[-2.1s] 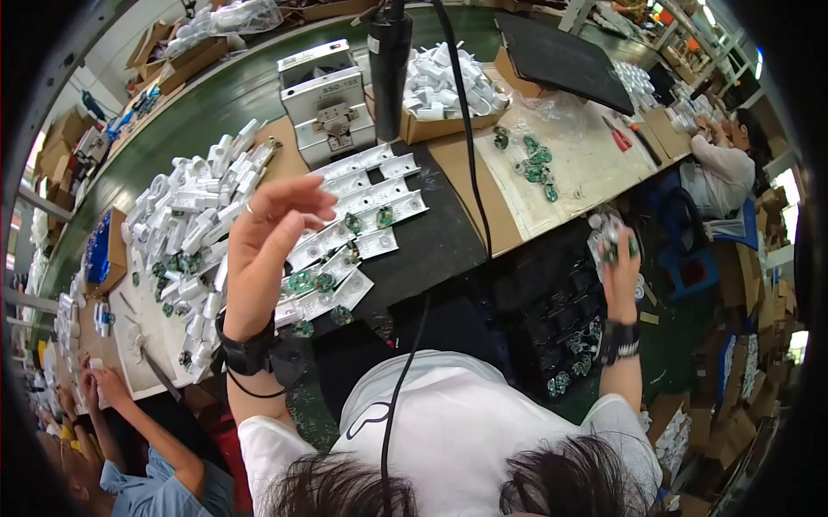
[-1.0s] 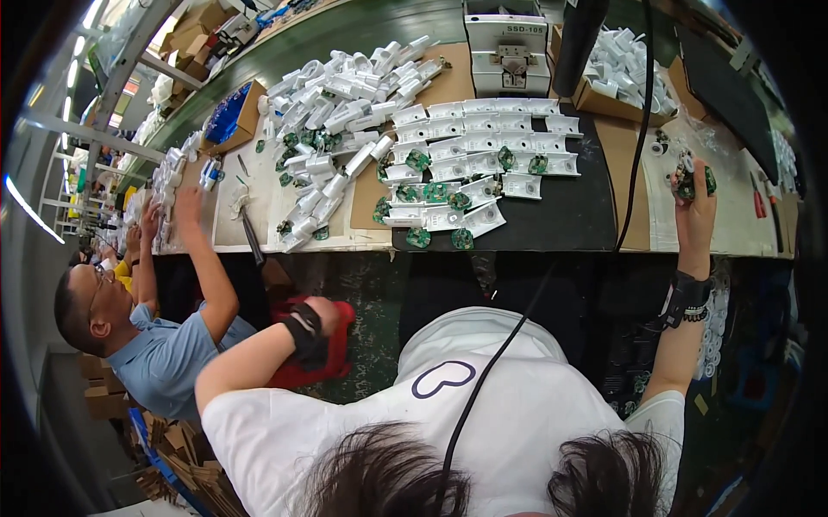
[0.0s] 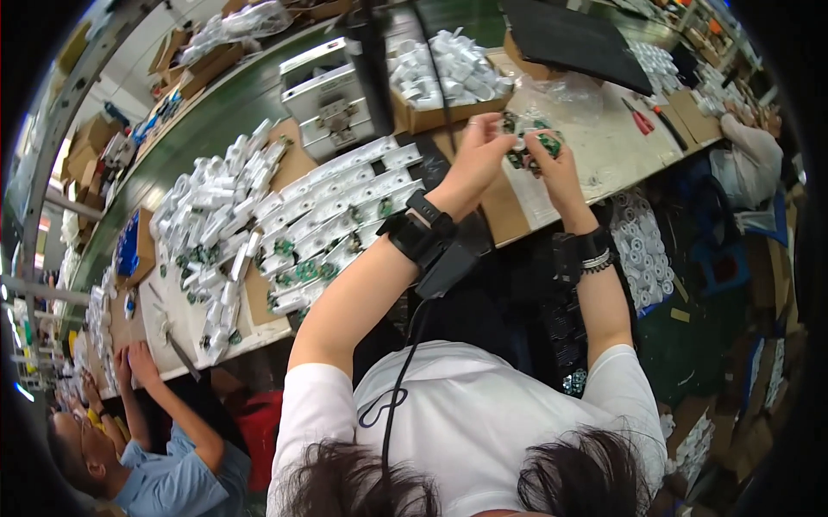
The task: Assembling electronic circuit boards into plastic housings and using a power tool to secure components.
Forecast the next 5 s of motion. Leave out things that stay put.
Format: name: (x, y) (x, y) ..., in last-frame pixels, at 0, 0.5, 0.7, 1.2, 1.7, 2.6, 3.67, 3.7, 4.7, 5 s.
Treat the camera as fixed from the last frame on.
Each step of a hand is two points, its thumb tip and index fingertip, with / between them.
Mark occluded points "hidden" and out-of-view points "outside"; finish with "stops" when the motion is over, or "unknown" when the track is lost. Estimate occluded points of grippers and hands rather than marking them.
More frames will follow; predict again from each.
bunch of green circuit boards: (532, 147) (503, 150) (503, 158) (500, 153) (495, 153) (494, 159) (497, 156) (497, 157) hidden hidden
left hand: (505, 136)/(499, 117) (495, 148)/(485, 140) (505, 165)/(494, 153) (492, 158)/(485, 138) (496, 160)/(482, 143) (495, 161)/(479, 131) (488, 164)/(477, 125) (487, 163)/(476, 124) (539, 181)/(552, 169) (537, 183)/(547, 174)
right hand: (528, 137)/(525, 139) (523, 133)/(504, 131) (521, 138)/(502, 134) (514, 148)/(509, 134) (501, 153)/(506, 145) (503, 150)/(505, 141) (518, 143)/(519, 131) (523, 143)/(525, 128) (575, 352)/(596, 334) (575, 350)/(593, 333)

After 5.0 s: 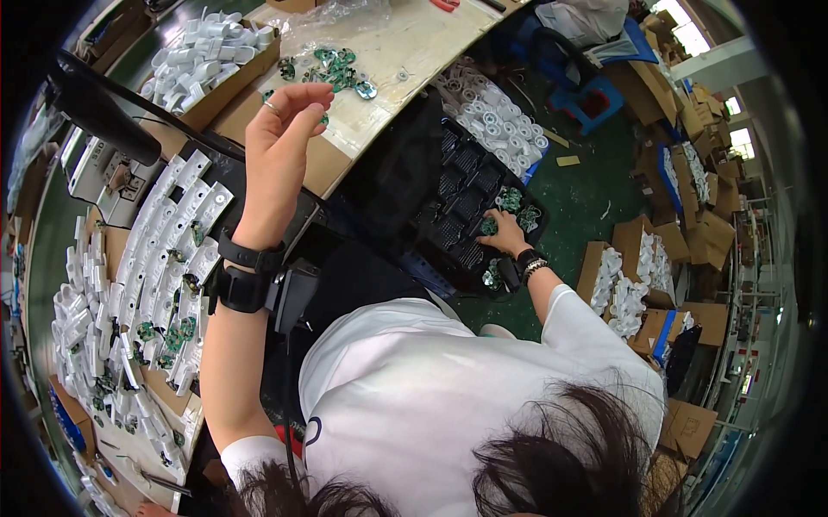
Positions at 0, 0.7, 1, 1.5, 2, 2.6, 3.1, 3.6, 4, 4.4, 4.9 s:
bunch of green circuit boards: (490, 226) (509, 203) (424, 99) (273, 104) (274, 104) (297, 109) (310, 92) hidden hidden hidden hidden
left hand: (317, 104)/(327, 88) (298, 108)/(309, 95) (328, 109)/(316, 91) (279, 106)/(272, 96) (268, 104)/(259, 102) (271, 90)/(254, 82) (275, 65)/(265, 54) (257, 80)/(270, 69) (272, 87)/(293, 78) (284, 95)/(304, 85) (287, 102)/(302, 91)
right hand: (480, 241)/(489, 216) (499, 215)/(501, 206) (418, 88)/(409, 82) (289, 104)/(272, 88) (279, 102)/(280, 87) (311, 108)/(303, 94) (305, 101)/(301, 95) (438, 125)/(432, 114) (488, 271)/(492, 255) (481, 292)/(494, 260) (481, 291)/(487, 269)

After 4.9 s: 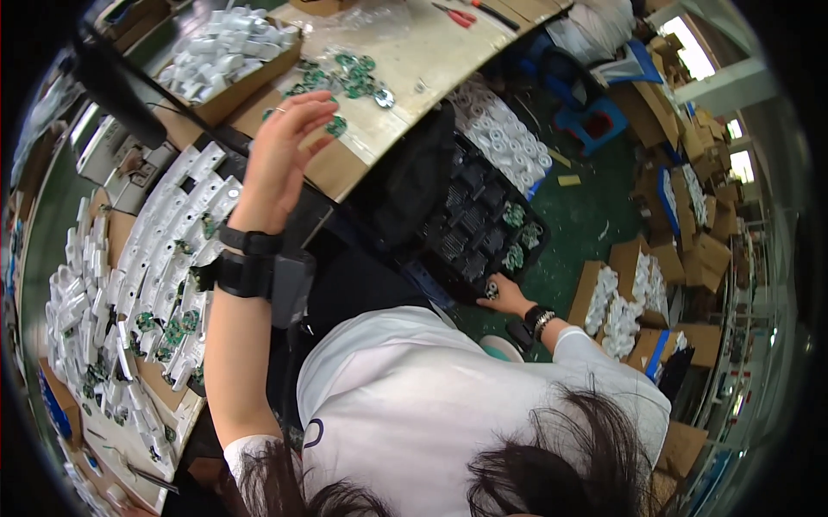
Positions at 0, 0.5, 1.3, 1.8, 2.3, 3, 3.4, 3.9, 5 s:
bunch of green circuit boards: (492, 290) (500, 279) (298, 89) (291, 88) (281, 99) (283, 95) (288, 101) (283, 95) (270, 146)
left hand: (312, 102)/(326, 92) (319, 104)/(333, 96) (313, 107)/(293, 97) (290, 104)/(278, 99) (287, 109)/(281, 95) (286, 105)/(281, 93) (279, 99)/(281, 97) (297, 89)/(292, 102) (337, 115)/(321, 85)
right hand: (480, 302)/(487, 281) (497, 284)/(498, 282) (299, 85)/(297, 83) (320, 80)/(309, 65) (302, 107)/(291, 84) (295, 111)/(295, 85) (306, 90)/(299, 81) (310, 84)/(308, 81) (328, 106)/(313, 97)

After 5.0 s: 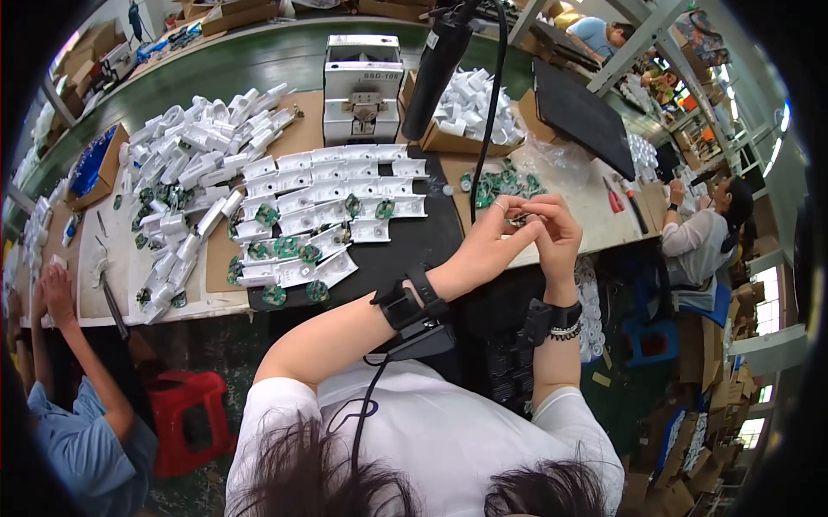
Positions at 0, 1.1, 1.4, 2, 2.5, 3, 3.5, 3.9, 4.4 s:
white plastic housing shell: (409, 206) (410, 209) (423, 213) stops
white plastic nozzle cap: hidden hidden hidden (478, 123) (514, 124) (452, 216) (451, 208) (444, 210) (451, 209)
left hand: (532, 226)/(529, 197) (344, 246)/(350, 235) (394, 267)/(400, 242) (384, 269)/(390, 242) (412, 268)/(420, 238) (414, 242)/(423, 222) (410, 243)/(416, 224) (406, 242)/(412, 220) (412, 255)/(423, 222)
right hand: (527, 215)/(525, 202) (426, 223)/(423, 197) (443, 229)/(441, 206) (471, 131)/(470, 115) (507, 142)/(515, 119) (464, 236)/(454, 211) (456, 232)/(448, 207) (456, 233)/(443, 214) (480, 142)/(481, 121)

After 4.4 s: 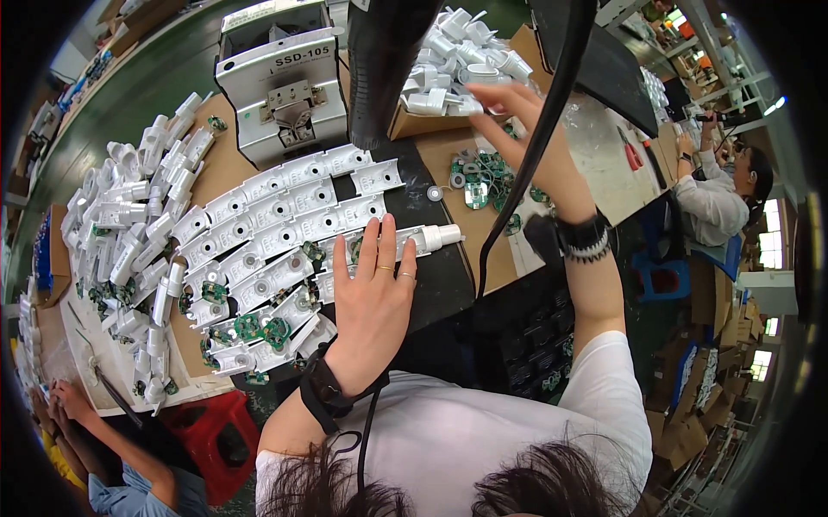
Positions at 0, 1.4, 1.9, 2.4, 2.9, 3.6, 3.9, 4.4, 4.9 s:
white plastic housing shell: hidden (354, 280) (379, 287) (381, 288) (379, 287) (380, 288) (383, 288) (382, 285) (375, 288)
round green circuit board: (362, 252) (362, 252) (362, 252) (362, 252) (362, 252) (362, 252) (371, 242) (396, 259) (389, 264)
white plastic nozzle cap: (444, 235) (456, 223) stops
white plastic nozzle cap: hidden (382, 277) (395, 287) (405, 285) (402, 284) (407, 286) (406, 289) (407, 283) (414, 284)
left hand: (402, 283)/(408, 243) (337, 305)/(340, 293) (367, 303)/(365, 300) (367, 304)/(366, 295) (366, 308)/(380, 287) (370, 309)/(392, 285) (374, 312)/(390, 285) (386, 311)/(392, 285) (387, 315)/(389, 286)
right hand: (474, 122)/(472, 89) (404, 285)/(385, 270) (421, 295)/(386, 271) (425, 298)/(396, 270) (429, 289)/(402, 268) (415, 291)/(396, 264) (389, 252)/(378, 236) (419, 258)/(403, 249) (496, 81)/(490, 62)

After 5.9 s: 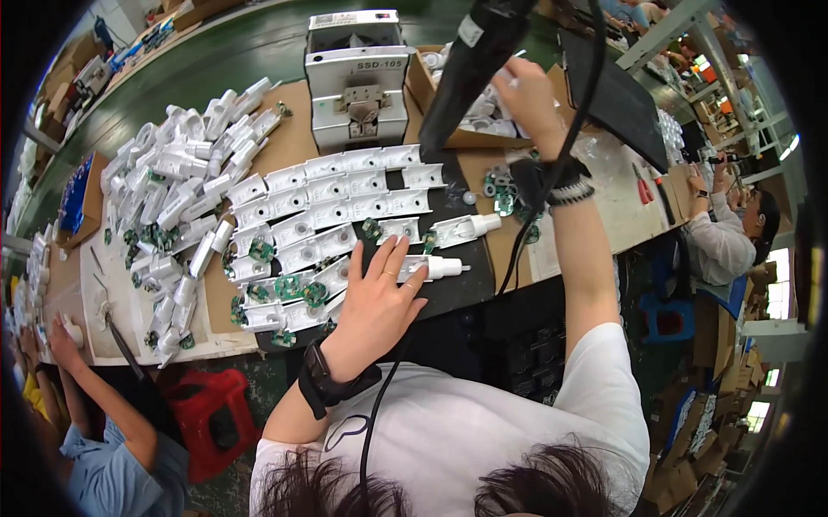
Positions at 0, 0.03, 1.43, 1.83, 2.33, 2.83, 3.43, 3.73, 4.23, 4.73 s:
white plastic housing shell: hidden hidden hidden hidden hidden (353, 304) (355, 305) (358, 305) (375, 309) (377, 310)
white plastic nozzle cap: (508, 80) (510, 80) (421, 231) stops
white plastic nozzle cap: hidden hidden hidden hidden hidden (536, 102) (416, 303) (403, 302) (413, 305) (403, 308)
left hand: (415, 303)/(419, 274) (416, 303)/(420, 273) (398, 277)/(392, 249) (412, 282)/(403, 244) (413, 277)/(400, 242) (349, 297)/(334, 273) (351, 335)/(343, 317) (352, 330)/(350, 311) (359, 329)/(366, 306) (362, 330)/(365, 304)
right hand: (484, 79)/(489, 64) (487, 78)/(493, 63) (422, 248)/(413, 223) (423, 249)/(414, 227) (518, 112)/(523, 94) (520, 107)/(533, 92) (418, 314)/(396, 296) (407, 319)/(384, 289) (417, 325)/(404, 300) (412, 321)/(399, 300)

